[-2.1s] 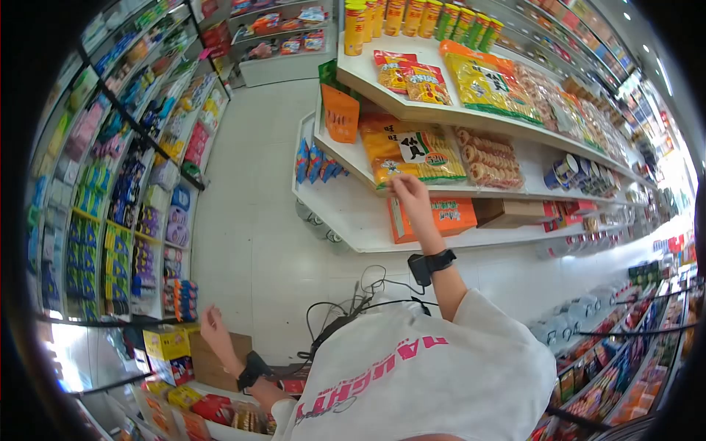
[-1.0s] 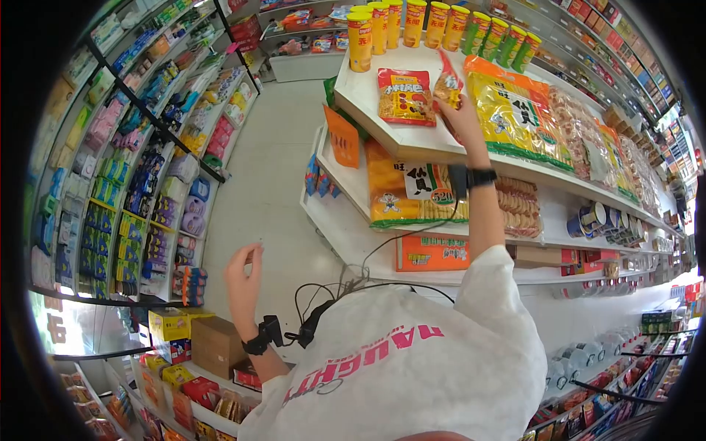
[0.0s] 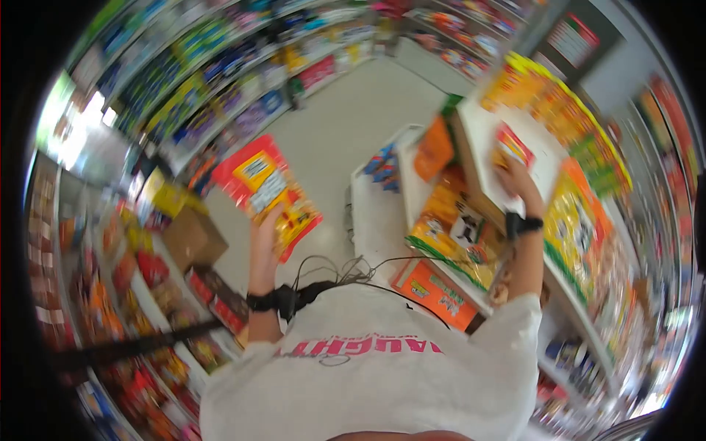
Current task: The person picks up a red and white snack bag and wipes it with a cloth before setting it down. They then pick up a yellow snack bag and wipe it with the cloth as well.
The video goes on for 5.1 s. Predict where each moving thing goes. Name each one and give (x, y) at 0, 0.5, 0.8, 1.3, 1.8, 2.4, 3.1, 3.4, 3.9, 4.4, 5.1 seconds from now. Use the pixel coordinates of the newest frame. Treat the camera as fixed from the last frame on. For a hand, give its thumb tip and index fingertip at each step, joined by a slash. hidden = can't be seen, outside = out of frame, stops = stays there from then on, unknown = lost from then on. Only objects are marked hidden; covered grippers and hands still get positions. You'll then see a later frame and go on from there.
red and yellow snack bag: (267, 196) (215, 214) (147, 250) (120, 279) (102, 275) (154, 343) (195, 300) (196, 297) (188, 298) (187, 304) (142, 319)
red and yellow snack bag: (512, 150) (397, 113) (158, 224) (132, 255) (114, 259) (153, 328) (190, 288) (192, 284) (185, 286) (181, 293) (142, 314)
left hand: (280, 204)/(272, 189) (215, 214)/(226, 203) (148, 244)/(160, 227) (128, 272)/(131, 266) (114, 256)/(114, 268) (154, 320)/(160, 331) (188, 279)/(193, 284) (191, 277)/(195, 283) (186, 278)/(190, 284) (182, 284)/(187, 290) (155, 302)/(163, 316)
right hand: (499, 168)/(500, 155) (394, 159)/(394, 145) (189, 251)/(163, 246) (141, 249)/(138, 240) (125, 251)/(120, 254) (146, 304)/(149, 304) (153, 343)/(153, 344) (149, 332)/(148, 330) (137, 319)/(135, 320) (135, 320)/(135, 319) (147, 302)/(147, 305)

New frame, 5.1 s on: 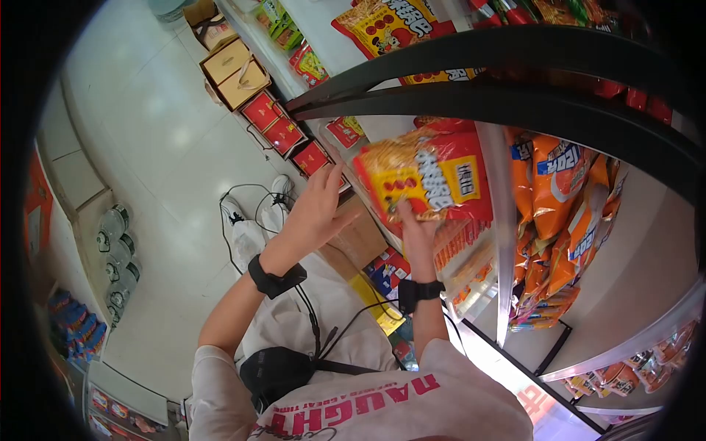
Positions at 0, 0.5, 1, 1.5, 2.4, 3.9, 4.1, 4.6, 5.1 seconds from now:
red and yellow snack bag: (432, 165) (430, 98) (426, 99) (414, 103) (413, 99) (428, 80) stops
red and yellow snack bag: (426, 179) (433, 98) (426, 99) (413, 100) (412, 96) (429, 78) stops
red and yellow snack bag: (451, 146) (453, 151) (453, 151) (453, 151) (453, 151) (448, 135) (450, 136) (450, 134) (448, 131)
left hand: (361, 210)/(348, 169) (311, 225)/(306, 205) (265, 219)/(259, 204) (275, 231)/(275, 215) (396, 132)/(405, 109) (396, 131)/(402, 114) (399, 127)/(409, 108) (410, 118)/(411, 78) (401, 131)/(398, 104)
right hand: (400, 204)/(409, 190) (412, 107)/(435, 101) (423, 109)/(457, 111) (394, 105)/(434, 94) (441, 110)/(452, 102) (425, 165)/(426, 163) (428, 172)/(439, 164) (456, 168)/(436, 159) (446, 152)/(456, 145)

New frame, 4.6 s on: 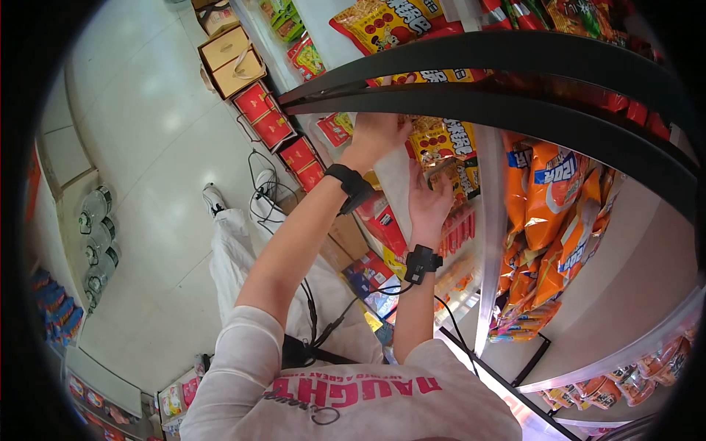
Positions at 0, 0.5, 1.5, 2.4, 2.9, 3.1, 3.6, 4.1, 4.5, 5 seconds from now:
left hand: (404, 119)/(409, 79) (393, 132)/(393, 105) (278, 257)/(287, 243) unknown
right hand: (446, 174)/(425, 164) (437, 157)/(448, 151) (349, 191)/(338, 183) (365, 26)/(338, 28) (363, 25)/(350, 17) (365, 26)/(352, 21) outside outside unknown

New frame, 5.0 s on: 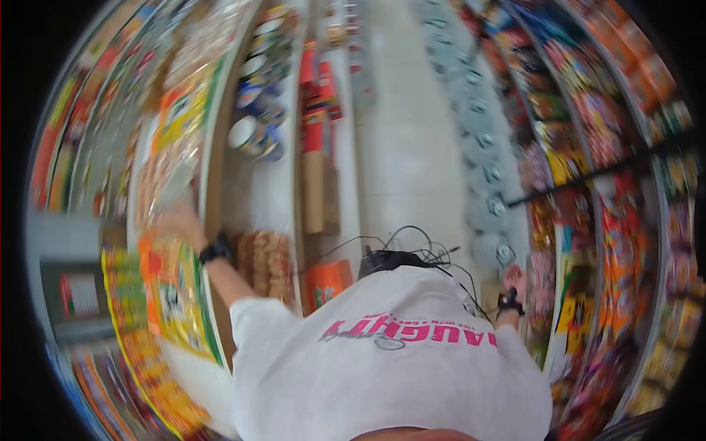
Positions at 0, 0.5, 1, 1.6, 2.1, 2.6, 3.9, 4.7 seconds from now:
pale gray cloth: (176, 187) (314, 130) (510, 319) (537, 374) (537, 377) (531, 397) (551, 370) (506, 438)
red and white snack bags: (559, 371) (559, 371) (559, 371) (559, 371) (559, 371) (559, 371) (554, 368) (533, 436)
left hand: (176, 201)/(160, 209) (314, 123)/(306, 104) (522, 336)/(546, 332) (557, 373)/(540, 386) (552, 379)/(548, 379) (550, 406)/(548, 403) (563, 367)/(563, 361) (545, 437)/(538, 436)
right hand: (516, 277)/(513, 275) (531, 280)/(527, 276) (520, 346)/(549, 325) (534, 415)/(539, 406) (546, 407)/(546, 404) (538, 419)/(536, 410) (554, 376)/(558, 380) (532, 440)/outside

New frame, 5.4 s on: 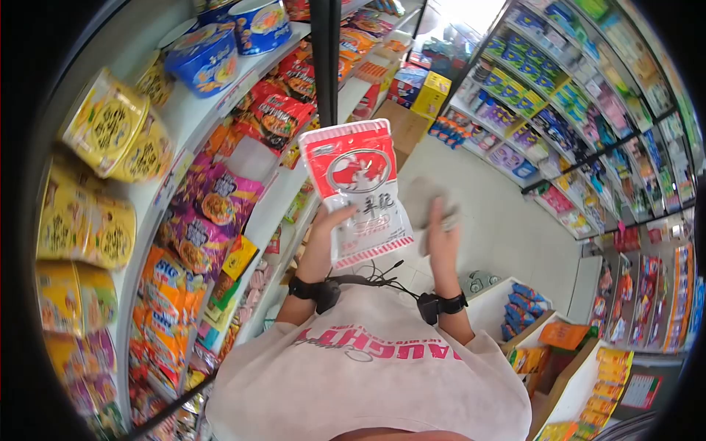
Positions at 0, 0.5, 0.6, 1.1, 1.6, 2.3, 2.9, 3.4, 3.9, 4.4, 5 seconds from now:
pale gray cloth: (431, 209) (474, 215) (457, 233) (473, 245) (462, 243) (462, 214) (498, 224) (493, 262) (483, 271) (477, 297) (432, 295)
red and white snack bags: (357, 193) (469, 248) (471, 236) (494, 274) (465, 239) (452, 239) (461, 257) (474, 273) (466, 277) (474, 268) (456, 255)
left hand: (351, 208)/(354, 190) (456, 245)/(448, 206) (449, 249)/(445, 219) (477, 278)/(474, 257) (438, 225)/(439, 221) (412, 220)/(437, 209) (414, 233)/(426, 232) (423, 241)/(434, 240) (414, 246)/(425, 245) (415, 236)/(426, 242) (404, 232)/(424, 213)
right hand: (431, 205)/(430, 205) (463, 223)/(469, 194) (468, 243)/(472, 211) (481, 246)/(476, 237) (461, 260)/(463, 233) (457, 226)/(463, 198) (499, 217)/(492, 205) (480, 260)/(478, 244) (471, 276)/(467, 265) (463, 296)/(462, 288) (442, 312)/(436, 288)

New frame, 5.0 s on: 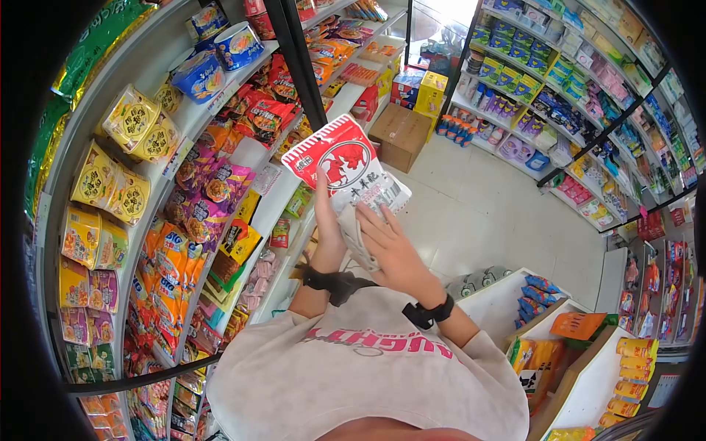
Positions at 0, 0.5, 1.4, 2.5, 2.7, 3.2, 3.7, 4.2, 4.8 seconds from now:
pale gray cloth: (357, 234) (360, 208) (434, 202) (357, 213) (376, 219) (364, 223) (485, 255) (526, 295) (539, 287)
red and white snack bags: (347, 176) (364, 178) (387, 181) (320, 205) (332, 200) (379, 182) (468, 216) (509, 266) (509, 261)
left hand: (316, 169)/(344, 159) (335, 175)/(362, 168) (373, 205)/(381, 195) (311, 215)/(320, 206) (317, 207)/(327, 201) (348, 201)/(367, 188) (442, 225)/(455, 218) (491, 264)/(492, 260) (477, 251)/(483, 249)
right hand: (375, 256)/(355, 223) (354, 232)/(357, 196) (425, 195)/(422, 191) (348, 202)/(349, 201) (375, 204)/(373, 203) (353, 239)/(360, 205) (501, 242)/(484, 232) (530, 283)/(524, 272) (550, 270)/(543, 260)

